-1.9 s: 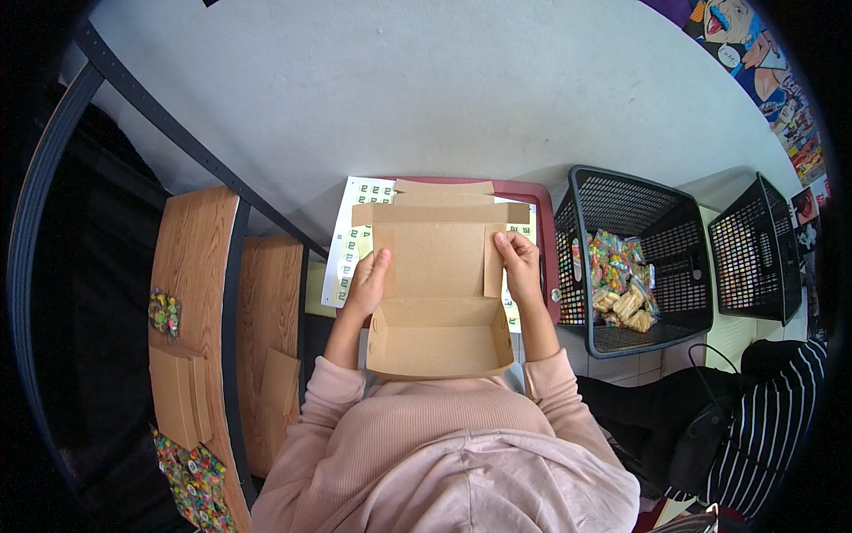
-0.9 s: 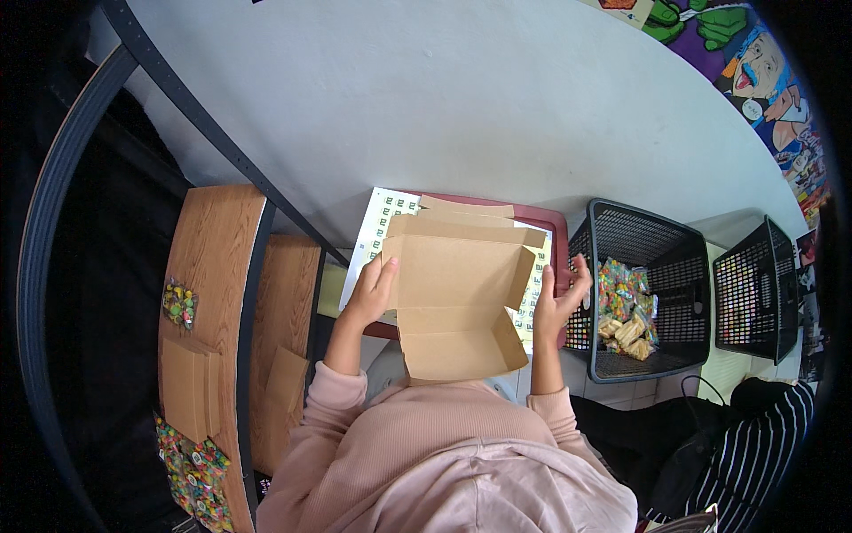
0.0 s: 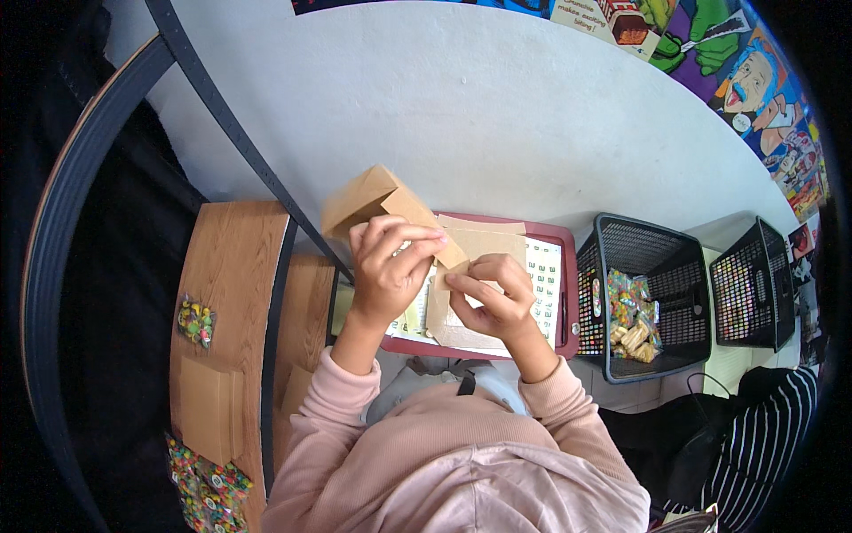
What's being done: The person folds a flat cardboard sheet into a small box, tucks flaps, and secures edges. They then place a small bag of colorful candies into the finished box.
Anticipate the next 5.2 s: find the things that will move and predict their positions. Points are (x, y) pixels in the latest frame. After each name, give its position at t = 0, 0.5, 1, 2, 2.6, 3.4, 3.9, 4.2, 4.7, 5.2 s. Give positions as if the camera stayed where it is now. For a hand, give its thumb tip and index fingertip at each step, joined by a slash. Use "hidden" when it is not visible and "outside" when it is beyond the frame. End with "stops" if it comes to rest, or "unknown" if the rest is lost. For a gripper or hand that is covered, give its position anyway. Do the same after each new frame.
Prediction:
brown cardboard box: (386, 213) (403, 258) (472, 277) (493, 277) (491, 287) (483, 282) (481, 288) (485, 286) (485, 287) (489, 295)
left hand: (424, 248)/(441, 241) (469, 263)/(480, 257) (489, 298)/(493, 294) (532, 301)/(530, 308) (520, 308)/(517, 316) (513, 304)/(515, 307) (511, 306)/(509, 306) (516, 307)/(512, 310) (515, 308)/(511, 312) (515, 293)/(517, 282)
right hand: (459, 281)/(458, 280) (500, 277)/(508, 289) (490, 297)/(497, 293) (543, 302)/(538, 305) (540, 307)/(531, 310) (527, 312)/(528, 303) (534, 300)/(532, 297) (539, 298)/(532, 301) (538, 298)/(531, 302) (540, 309)/(543, 305)

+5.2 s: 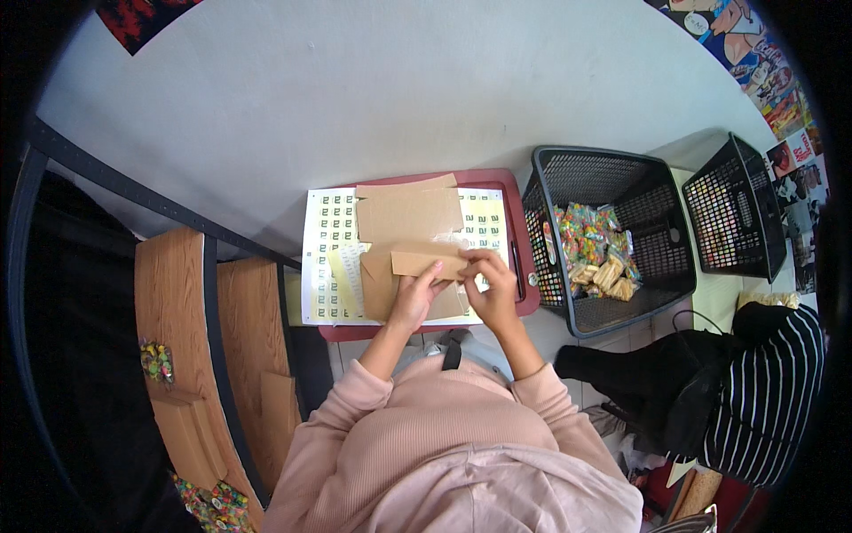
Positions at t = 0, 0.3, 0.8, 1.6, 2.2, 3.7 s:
brown cardboard box: (406, 270) (401, 210) (394, 233) (391, 222) (379, 253) (427, 257)
left hand: (436, 263)/(439, 248) (440, 256)/(438, 237) (423, 256)/(424, 244) (431, 261)/(440, 259) (419, 242)/(428, 243) (351, 242)/(361, 230)
right hand: (468, 276)/(469, 272) (471, 264)/(476, 263) (441, 259)/(439, 256) (451, 255)/(456, 260) (440, 264)/(444, 252) (493, 259)/(496, 249)

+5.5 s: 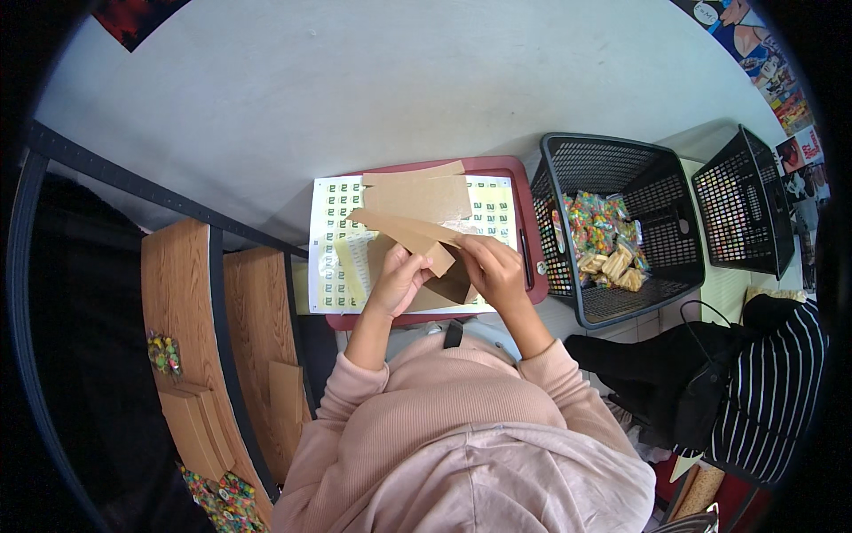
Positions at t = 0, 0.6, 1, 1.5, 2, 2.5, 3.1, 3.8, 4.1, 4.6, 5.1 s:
left hand: (431, 256)/(431, 233) (431, 247)/(413, 231) (431, 245)/(412, 229) (437, 246)/(420, 230) (438, 246)/(421, 232) (435, 247)/(410, 226) (434, 247)/(400, 222) stops
right hand: (465, 250)/(463, 241) (447, 246)/(449, 239) (444, 244)/(444, 237) (448, 244)/(450, 238) (448, 241)/(453, 236) (446, 243)/(453, 239) (449, 246)/(454, 239) (449, 243)/(454, 239) (449, 243)/(452, 237) (446, 243)/(448, 234) (439, 251)/(442, 244)

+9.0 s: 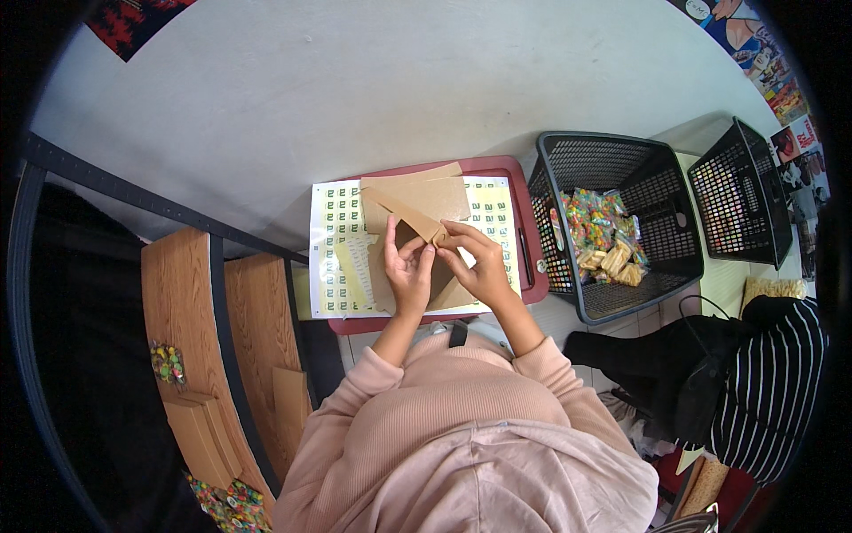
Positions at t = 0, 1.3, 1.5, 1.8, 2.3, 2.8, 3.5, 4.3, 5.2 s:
brown cardboard box: (421, 248) (421, 254) (423, 254) (421, 248) (418, 256) (417, 248) (406, 251) (415, 230) (383, 228)
left hand: (430, 246)/(387, 218) (428, 250)/(386, 221) (430, 250)/(388, 220) (429, 247)/(391, 220) (431, 252)/(388, 221) (436, 251)/(388, 221) (419, 251)/(373, 222) (458, 290)/(444, 251) (428, 226)/(408, 196)
right hand: (444, 252)/(446, 242) (438, 256)/(446, 231) (437, 256)/(447, 227) (433, 261)/(444, 224) (435, 267)/(442, 228) (432, 275)/(445, 228) (419, 281)/(442, 228) (481, 225)/(482, 214) (468, 250)/(474, 244)

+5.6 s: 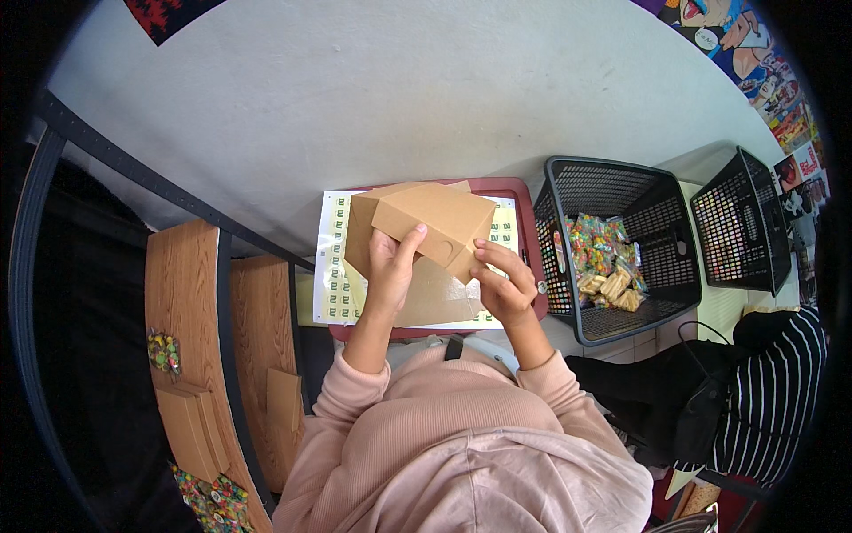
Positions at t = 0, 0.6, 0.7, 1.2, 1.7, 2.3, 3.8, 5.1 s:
brown cardboard box: (415, 229) (387, 234) (387, 233) (391, 242) (403, 262) (400, 261) (391, 269) (389, 262)
left hand: (420, 227)/(416, 209) (417, 225)/(405, 210) (414, 224)/(403, 211) (422, 232)/(410, 214) (447, 265)/(441, 260) (444, 269)/(441, 267) (432, 280)/(424, 270) (428, 275)/(405, 259)
right hand: (475, 265)/(477, 268) (459, 274)/(461, 269) (460, 272)/(462, 270) (450, 272)/(455, 259) (456, 275)/(462, 261) (459, 257)/(459, 257) (444, 273)/(451, 267) (438, 267)/(439, 264)

